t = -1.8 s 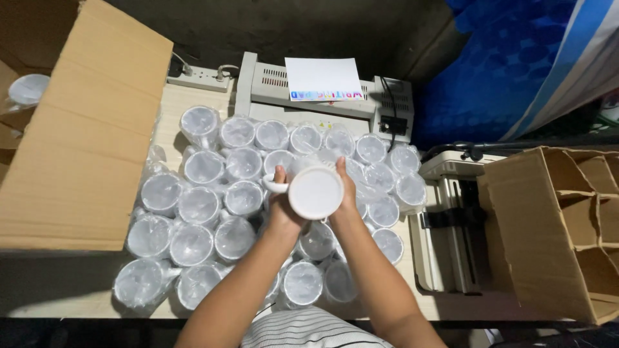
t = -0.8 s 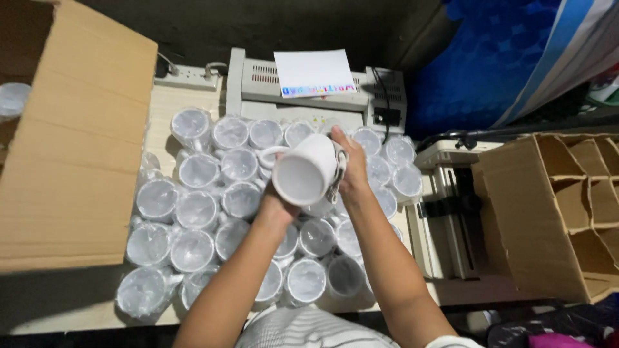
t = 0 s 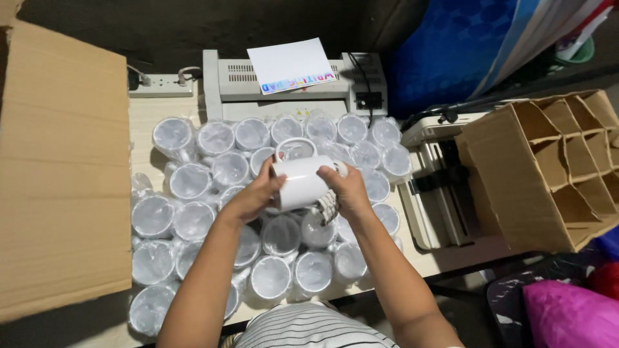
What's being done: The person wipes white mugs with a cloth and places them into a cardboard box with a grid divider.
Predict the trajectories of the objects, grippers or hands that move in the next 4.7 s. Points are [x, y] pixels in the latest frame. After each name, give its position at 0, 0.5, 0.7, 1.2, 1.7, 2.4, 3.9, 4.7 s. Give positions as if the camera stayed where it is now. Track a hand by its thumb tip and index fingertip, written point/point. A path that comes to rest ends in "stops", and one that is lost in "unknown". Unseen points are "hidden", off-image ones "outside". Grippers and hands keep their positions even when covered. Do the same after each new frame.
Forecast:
white mug: [305, 181] [299, 169] [295, 166] [340, 192] [367, 197] [389, 197] [323, 187] [333, 161]
striped cloth: [328, 201] [371, 191] [390, 219] [364, 225] stops
clear plastic bag: [331, 155] [331, 155] [331, 155] [331, 155] [331, 155] [325, 166] [283, 162] [282, 158]
left hand: [282, 177]/[278, 156] [266, 163]/[287, 165] [261, 160]/[284, 162] [317, 181]/[321, 159] [294, 188]/[291, 189] [284, 173]/[281, 164] [299, 172]/[301, 167] [325, 194]/[298, 167]
right hand: [320, 172]/[316, 167] [365, 180]/[375, 192] [361, 200]/[368, 198] [365, 217]/[371, 160] [391, 212]/[389, 175] [423, 210]/[403, 179] [348, 180]/[328, 182] [353, 179]/[362, 147]

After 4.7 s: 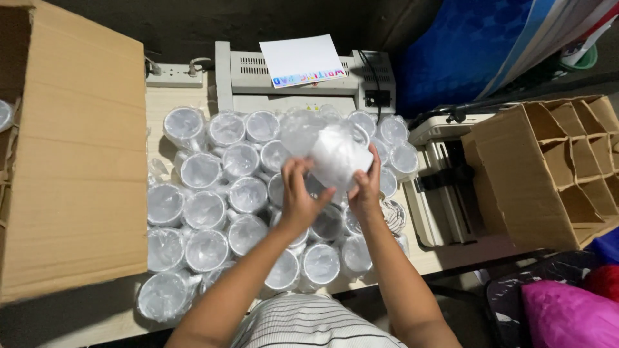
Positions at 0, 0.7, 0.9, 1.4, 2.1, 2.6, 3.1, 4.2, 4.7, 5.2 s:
white mug: [342, 157] [317, 172] [312, 170] [309, 167] [310, 162] [306, 159] [312, 166] stops
clear plastic bag: [315, 143] [308, 171] [301, 164] [300, 155] [313, 146] [329, 155] [315, 154] [315, 161] [314, 158] [315, 163]
left hand: [334, 189]/[308, 161] [294, 153]/[292, 153] [287, 146]/[289, 146] [296, 153]/[292, 154] [312, 194]/[313, 173] [300, 176]/[301, 178] [311, 184]/[309, 182] [310, 162]/[312, 160] [307, 185]/[306, 182] [314, 192]/[309, 182]
right hand: [363, 175]/[371, 145] [315, 191]/[315, 145] [309, 191]/[307, 146] [299, 184]/[304, 142] [331, 167]/[349, 149] [355, 160]/[354, 164] [317, 164]/[317, 160] [304, 183]/[315, 151] [311, 183]/[317, 176] [325, 148]/[328, 144]

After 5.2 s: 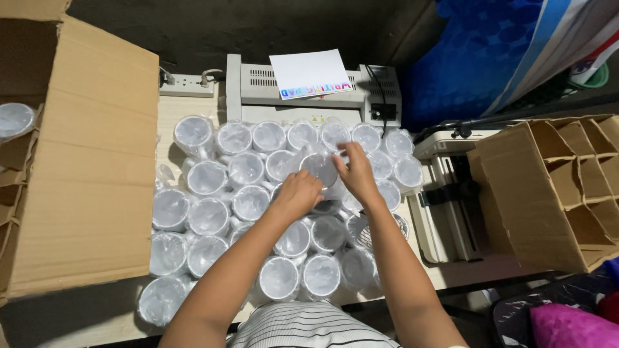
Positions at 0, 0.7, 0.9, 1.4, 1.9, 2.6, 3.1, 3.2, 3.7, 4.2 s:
white mug: [318, 173] [319, 176] [318, 177] [321, 177] [312, 175] [314, 159] [89, 63] outside outside outside
clear plastic bag: [319, 169] [319, 171] [318, 174] [321, 175] [312, 174] [313, 157] [88, 67] outside outside outside
left hand: [321, 199]/[316, 190] [324, 201]/[317, 197] [324, 201]/[315, 194] [324, 195]/[321, 170] [303, 202]/[309, 181] [293, 191]/[288, 165] [17, 74]/[65, 70] outside/[3, 59] outside outside
right hand: [333, 157]/[335, 152] [331, 157]/[330, 159] [323, 165]/[325, 163] [326, 181]/[326, 171] [308, 203]/[314, 188] [326, 168]/[343, 170] [103, 98]/[110, 88] [13, 93]/[36, 83] [5, 125]/outside outside

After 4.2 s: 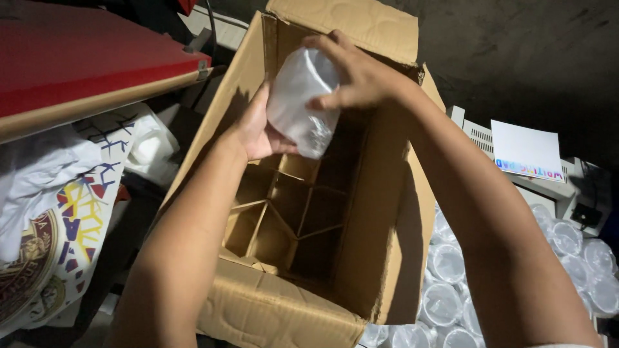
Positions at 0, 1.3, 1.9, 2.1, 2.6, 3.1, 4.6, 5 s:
white mug: [304, 97] [320, 116] [319, 117] [316, 119] [315, 125] stops
clear plastic bag: [305, 102] [321, 120] [320, 121] [318, 123] [316, 129] stops
left hand: [267, 74]/[301, 95] [300, 111]/[295, 107] [300, 111]/[295, 108] [298, 110]/[294, 107] [299, 109]/[295, 106] [300, 107]/[295, 103] [304, 106]/[302, 100] [372, 162]/[378, 136]
right hand: [317, 112]/[304, 43] [305, 118]/[336, 83] [301, 117]/[329, 84] [297, 117]/[332, 88] [297, 122]/[329, 95] [297, 122]/[334, 102] [303, 107]/[301, 81] [422, 196]/[446, 161]

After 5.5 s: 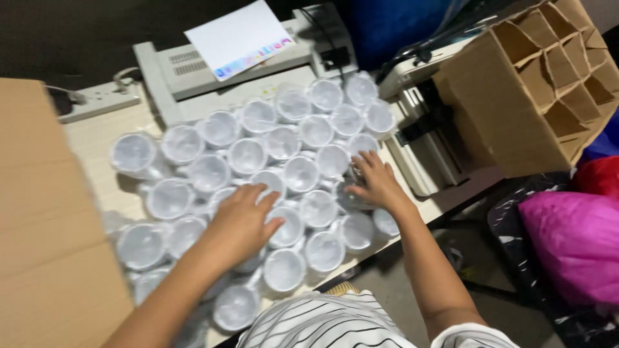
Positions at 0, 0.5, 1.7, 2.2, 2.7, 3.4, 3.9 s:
striped cloth: [359, 182] [356, 167] [354, 176] [355, 184] stops
white mug: [379, 118] [379, 118] [372, 125] [400, 99] [342, 129] [321, 139] [335, 145]
clear plastic bag: [379, 120] [379, 120] [370, 127] [392, 104] [334, 136] [316, 149] [329, 147]
left hand: [281, 221]/[275, 194] [361, 179]/[356, 161] [335, 188]/[336, 170] [338, 162]/[335, 152] [297, 148]/[303, 132] [280, 147]/[300, 136] [283, 146]/[289, 134]
right hand: [347, 192]/[354, 159] [355, 187]/[352, 163] [363, 149]/[361, 148] [384, 137]/[388, 133] [345, 164]/[345, 144] [343, 169]/[338, 164] [345, 157]/[335, 125]

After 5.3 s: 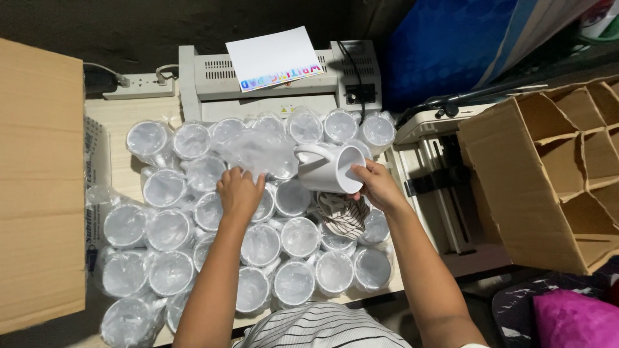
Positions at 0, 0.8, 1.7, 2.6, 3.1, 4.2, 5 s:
striped cloth: [341, 214] [341, 216] [319, 188] [295, 201] [314, 206] [326, 174] [315, 171]
white mug: [332, 168] [301, 183] [300, 180] [287, 166] [296, 170] [279, 153] [291, 155]
clear plastic bag: [259, 155] [242, 154] stops
left hand: [262, 176]/[250, 177] [258, 166]/[297, 165] [270, 158]/[297, 163] [253, 146]/[278, 145] [248, 143]/[268, 130] [248, 138]/[271, 132] [269, 145]/[259, 137]
right hand: [355, 166]/[345, 165] [332, 223]/[327, 187] [323, 210]/[312, 196] [296, 184]/[287, 170] [299, 178]/[294, 161] [340, 161]/[325, 155] [299, 182]/[292, 169]

